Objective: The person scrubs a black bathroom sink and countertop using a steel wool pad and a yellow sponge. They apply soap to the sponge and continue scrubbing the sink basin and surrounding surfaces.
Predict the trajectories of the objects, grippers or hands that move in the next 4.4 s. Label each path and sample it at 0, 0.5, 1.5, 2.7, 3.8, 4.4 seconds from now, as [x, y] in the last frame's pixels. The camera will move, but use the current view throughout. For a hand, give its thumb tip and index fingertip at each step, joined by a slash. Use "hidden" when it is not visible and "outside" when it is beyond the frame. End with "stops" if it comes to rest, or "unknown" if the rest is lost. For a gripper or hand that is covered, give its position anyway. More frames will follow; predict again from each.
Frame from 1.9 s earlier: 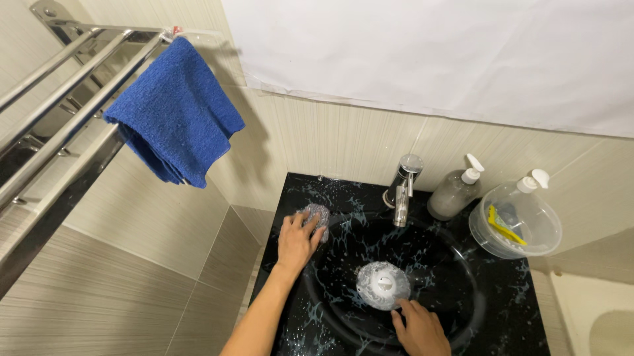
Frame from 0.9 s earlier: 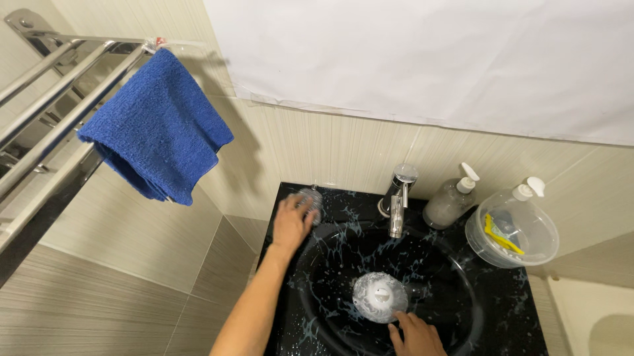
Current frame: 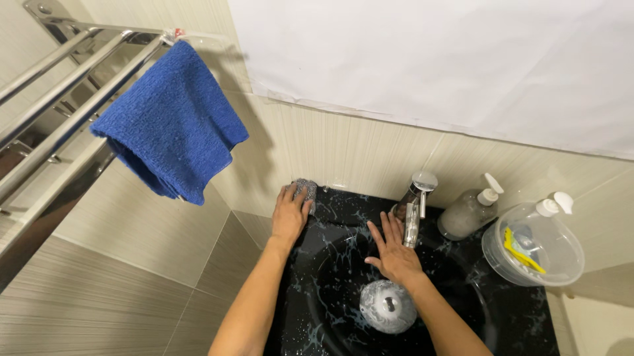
steel wool pad: [305, 192] [303, 191] [347, 197] [293, 227] [319, 196] [286, 320]
left hand: [312, 201]/[307, 187] [311, 199]/[304, 186] [355, 208]/[350, 194] [299, 240]/[294, 222] [327, 205]/[323, 188] [296, 338]/[291, 313]
right hand: [365, 259]/[370, 220] [364, 262]/[370, 221] [389, 260]/[385, 224] [398, 269]/[404, 227] [394, 272]/[401, 224] [389, 270]/[398, 222]

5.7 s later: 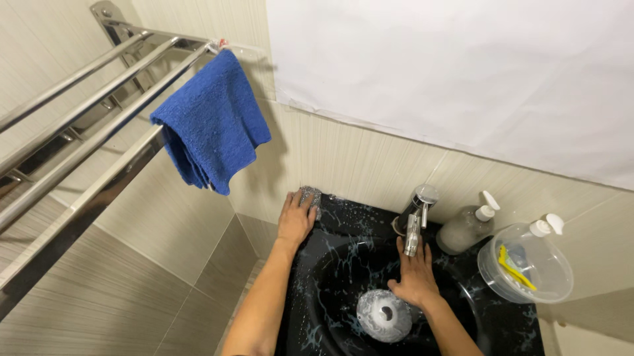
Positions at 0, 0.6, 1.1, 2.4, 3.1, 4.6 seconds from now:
steel wool pad: [310, 197] [294, 202] [289, 204] [290, 207] [283, 227] [305, 190]
left hand: [317, 207]/[313, 193] [292, 203]/[290, 196] [287, 206]/[287, 200] [290, 210]/[287, 196] [285, 231]/[281, 217] [306, 194]/[299, 180]
right hand: [390, 284]/[402, 236] [362, 288]/[366, 259] [303, 289]/[318, 253] [296, 300]/[306, 257] [301, 309]/[307, 263] [305, 316]/[306, 270]

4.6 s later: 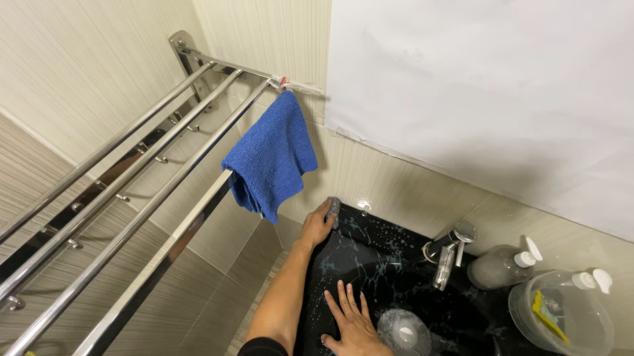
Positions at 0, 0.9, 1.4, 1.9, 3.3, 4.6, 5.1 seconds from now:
steel wool pad: [334, 210] [282, 313] [271, 333] outside [306, 354] [290, 324] [307, 309]
left hand: [334, 214]/[329, 199] [282, 319]/[282, 300] [272, 337]/[269, 316] outside [271, 337]/[272, 322] [238, 340]/[261, 312] [253, 336]/[267, 317]
right hand: [324, 339]/[329, 292] [323, 344]/[339, 300] outside/[323, 349] outside outside [298, 343]/[291, 328] [312, 327]/[306, 313]

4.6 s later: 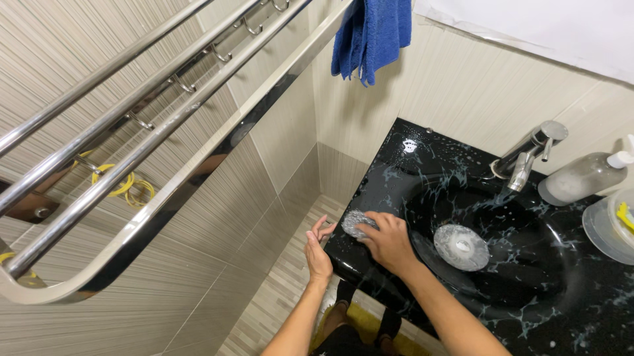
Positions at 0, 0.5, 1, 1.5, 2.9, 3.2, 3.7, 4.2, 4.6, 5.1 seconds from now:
steel wool pad: [356, 223] [372, 214] [370, 208] [375, 200] [377, 238] [390, 194] [394, 174] [363, 211] [363, 198] [364, 271]
left hand: [307, 232]/[324, 216] [321, 230]/[332, 219] [335, 233]/[333, 223] [294, 219]/[324, 209] [341, 229]/[338, 218] [340, 233]/[339, 221] [333, 232]/[337, 224] [316, 229]/[337, 227] [301, 220]/[330, 221] [304, 233]/[331, 226]
right hand: [362, 241]/[357, 226] [376, 230]/[372, 216] [373, 226]/[369, 210] [378, 218]/[374, 201] [388, 254]/[378, 241] [397, 211]/[390, 196] [395, 193]/[392, 175] [369, 229]/[364, 210] [368, 217]/[364, 197] [380, 288]/[365, 272]

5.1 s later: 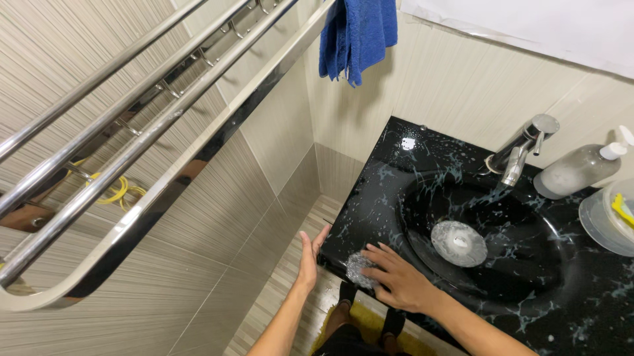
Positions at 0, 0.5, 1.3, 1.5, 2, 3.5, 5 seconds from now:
steel wool pad: [362, 269] [347, 267] [352, 282] [350, 252] [403, 168] [430, 152] [476, 179]
left hand: [302, 233]/[329, 225] [295, 232]/[329, 227] [331, 235]/[335, 219] [326, 241]/[333, 219] [372, 256]/[354, 218] [363, 258]/[353, 229] [362, 253]/[355, 227]
right hand: [378, 285]/[362, 270] [368, 282]/[357, 271] [364, 302]/[354, 284] [361, 272]/[355, 251] [403, 182]/[406, 165] [440, 164]/[432, 151] [465, 193]/[475, 179]

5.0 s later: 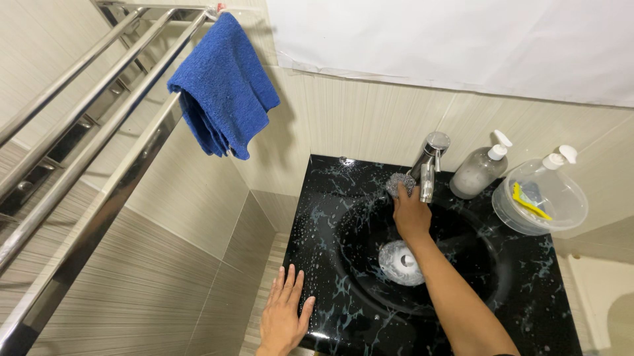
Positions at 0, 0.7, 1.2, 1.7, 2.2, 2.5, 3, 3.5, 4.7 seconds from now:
steel wool pad: [400, 185] [328, 262] [327, 234] [324, 251] [318, 272] [329, 271] [317, 279] [306, 295] [300, 319]
left hand: [313, 297]/[300, 271] [310, 294]/[296, 268] [302, 291]/[288, 264] [302, 293]/[288, 265] [283, 285]/[275, 263] [274, 283]/[271, 263] [274, 286]/[272, 266] [268, 284]/[270, 266] [266, 301]/[271, 278]
right hand: [395, 201]/[400, 185] [349, 273]/[327, 261] [348, 248]/[327, 234] [343, 264]/[324, 251] [340, 282]/[319, 271] [350, 282]/[329, 268] [336, 292]/[316, 275] [322, 308]/[306, 293] [303, 336]/[294, 307]

